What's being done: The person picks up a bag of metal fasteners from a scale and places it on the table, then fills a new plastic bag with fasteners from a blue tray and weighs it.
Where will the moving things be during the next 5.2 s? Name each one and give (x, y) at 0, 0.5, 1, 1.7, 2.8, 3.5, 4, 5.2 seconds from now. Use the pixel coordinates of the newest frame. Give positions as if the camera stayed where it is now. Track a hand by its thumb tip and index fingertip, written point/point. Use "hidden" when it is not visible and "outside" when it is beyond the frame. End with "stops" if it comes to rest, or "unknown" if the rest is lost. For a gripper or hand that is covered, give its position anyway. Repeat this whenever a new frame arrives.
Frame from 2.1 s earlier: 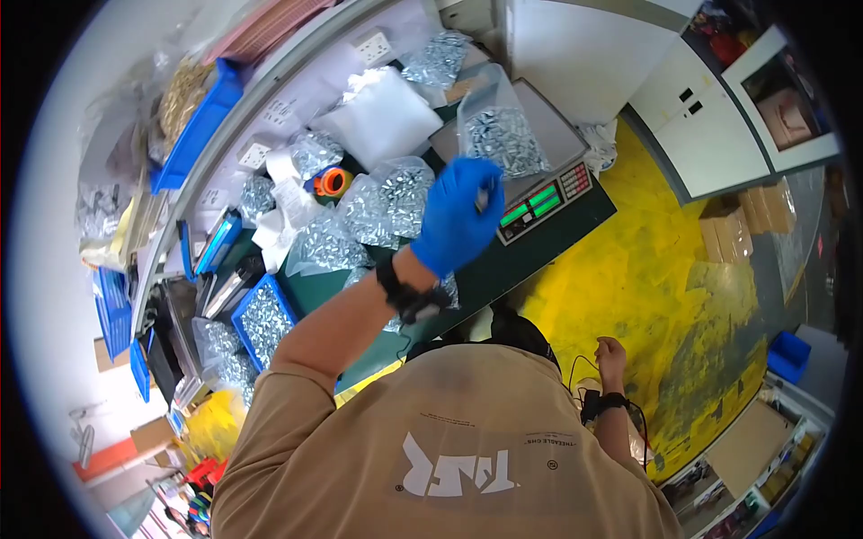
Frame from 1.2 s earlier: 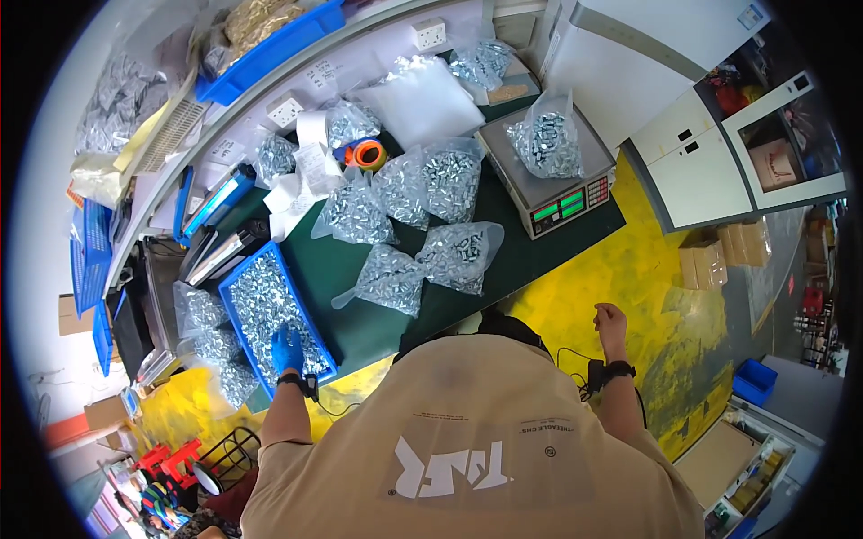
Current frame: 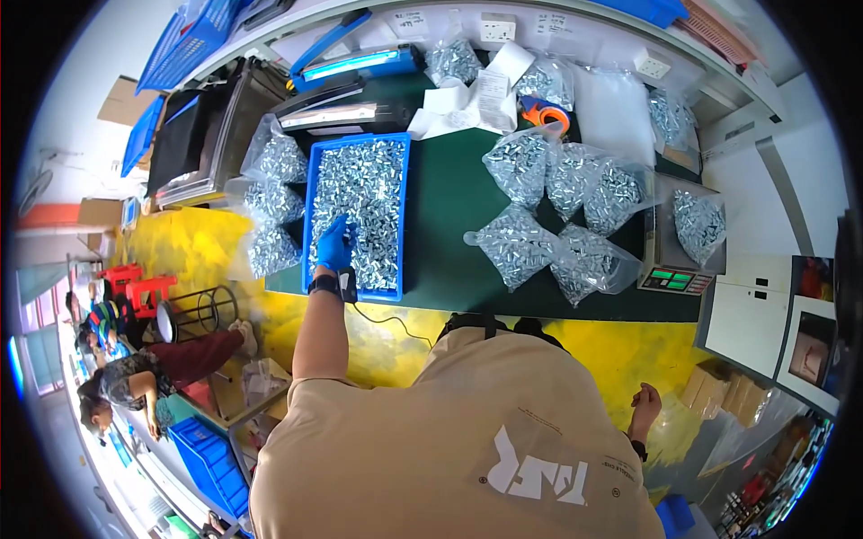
clear bag full of metal fasteners: (699, 224) (699, 224) (699, 224) (699, 224) (699, 224) (706, 225) (703, 226) (439, 255)
left hand: (344, 220)/(350, 215) (333, 222)/(338, 216) (332, 217)/(336, 211) (342, 209)/(347, 204) (553, 163)/(558, 156) (718, 181)/(718, 180) (712, 226)/(682, 207) (405, 233)/(406, 263)
right hand: (645, 388)/(640, 385) (646, 386)/(642, 383) (642, 386)/(637, 383) (640, 388)/(636, 386) (653, 369)/(648, 366) (652, 375)/(649, 371) (657, 370)/(653, 367) (651, 321)/(647, 318)

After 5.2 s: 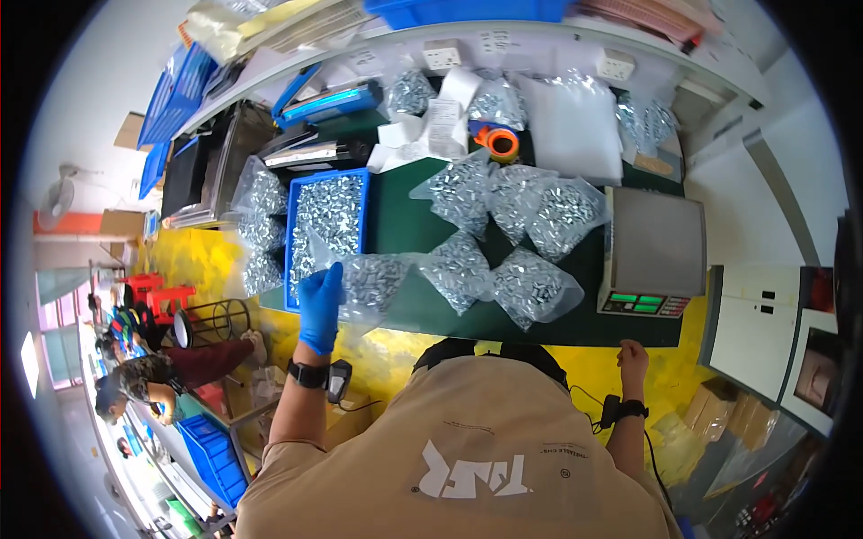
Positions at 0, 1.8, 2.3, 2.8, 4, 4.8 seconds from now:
clear bag full of metal fasteners: (367, 283) (406, 199) stops
clear plastic bag: hidden (570, 121) (571, 121) (582, 124) (299, 277) (367, 262)
left hand: (338, 265)/(339, 290) (348, 326)/(356, 333) (359, 392)/(365, 395) (360, 350)/(362, 351) (311, 291)/(314, 289) (346, 277)/(352, 281)
right hand: (626, 345)/(621, 341) (577, 145)/(582, 144) (539, 152)/(554, 145) (555, 115)/(563, 117) (335, 284)/(345, 276) (400, 283)/(399, 259)

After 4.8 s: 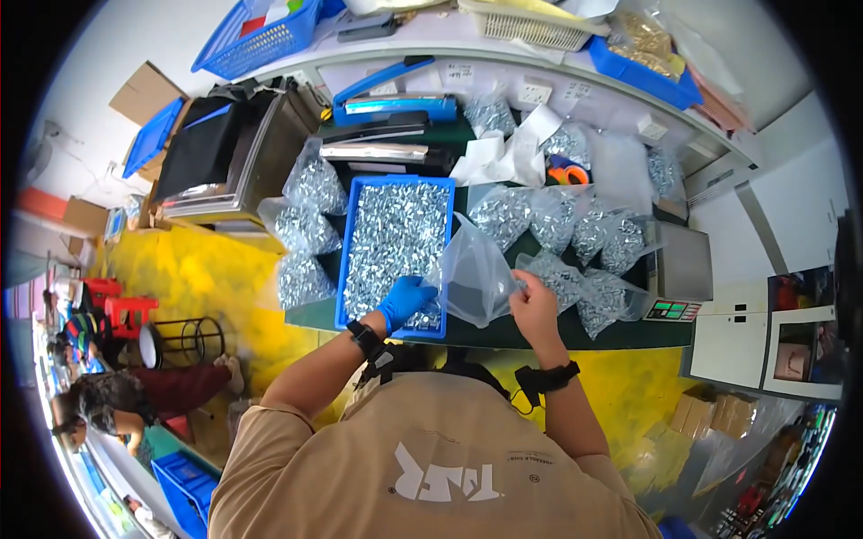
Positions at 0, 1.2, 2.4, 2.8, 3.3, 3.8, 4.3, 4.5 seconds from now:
clear plastic bag: (476, 274) (460, 273) (449, 267) (432, 257) (466, 271) (482, 272) (486, 274) (474, 271)
left hand: (442, 290)/(441, 295) (416, 246)/(404, 221) (415, 266)/(417, 254) (393, 252)/(398, 248) (465, 244)/(476, 250) (481, 248)/(491, 250) (434, 226)/(441, 208) (419, 234)/(424, 221)
right hand: (514, 295)/(514, 271) (498, 280)/(493, 270) (483, 267)/(481, 260) (462, 256)/(464, 254) (491, 269)/(490, 271) (470, 306)/(472, 296) (469, 313)/(473, 318) (455, 311)/(459, 313)

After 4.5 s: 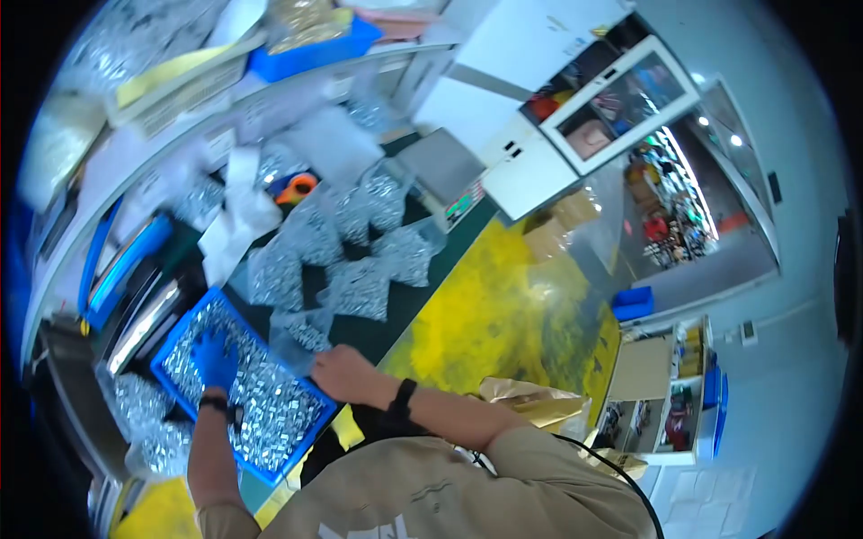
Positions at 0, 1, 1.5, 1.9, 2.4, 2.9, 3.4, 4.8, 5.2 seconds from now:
left hand: (234, 348)/(227, 335) (245, 374)/(231, 355) (214, 366)/(217, 360) (235, 385)/(230, 371) (314, 353)/(309, 329) (256, 393)/(237, 379) (287, 400)/(250, 381) (240, 375)/(239, 370) (256, 380)/(254, 371)

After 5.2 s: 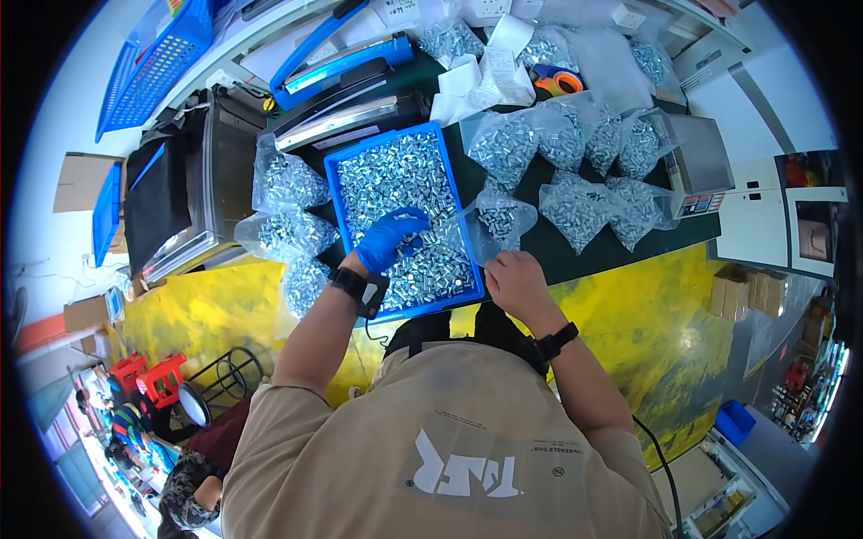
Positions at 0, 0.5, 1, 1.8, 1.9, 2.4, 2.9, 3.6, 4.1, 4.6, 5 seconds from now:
left hand: (423, 226)/(426, 218) (503, 230)/(508, 215) (448, 205)/(443, 178) (424, 215)/(425, 196) (422, 212)/(420, 196) (463, 232)/(470, 228) (462, 242)/(457, 218) (450, 277)/(442, 236) (447, 259)/(439, 228) stops
right hand: (490, 274)/(495, 274) (493, 277)/(495, 273) (496, 277)/(499, 276) (494, 277)/(497, 275) (495, 277)/(498, 275) (495, 279)/(499, 279) (504, 272)/(506, 269) (515, 237)/(527, 234) (529, 211)/(537, 205) (530, 209)/(541, 202) (513, 223)/(522, 214)

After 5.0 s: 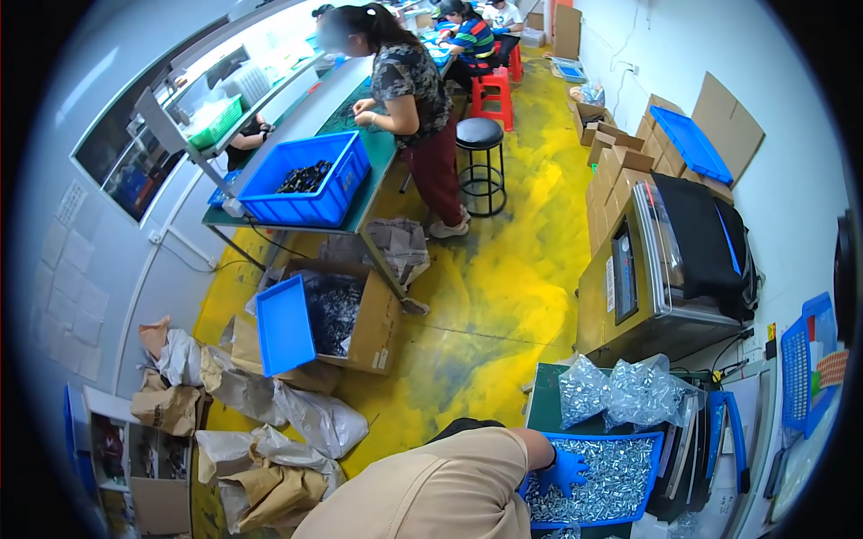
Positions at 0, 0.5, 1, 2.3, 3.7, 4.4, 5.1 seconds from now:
left hand: (540, 494)/(565, 497) (541, 492)/(558, 494) (555, 493)/(565, 492) (568, 534)/(561, 534) (549, 494)/(564, 498) (570, 484)/(575, 484) outside
right hand: outside outside outside outside stops

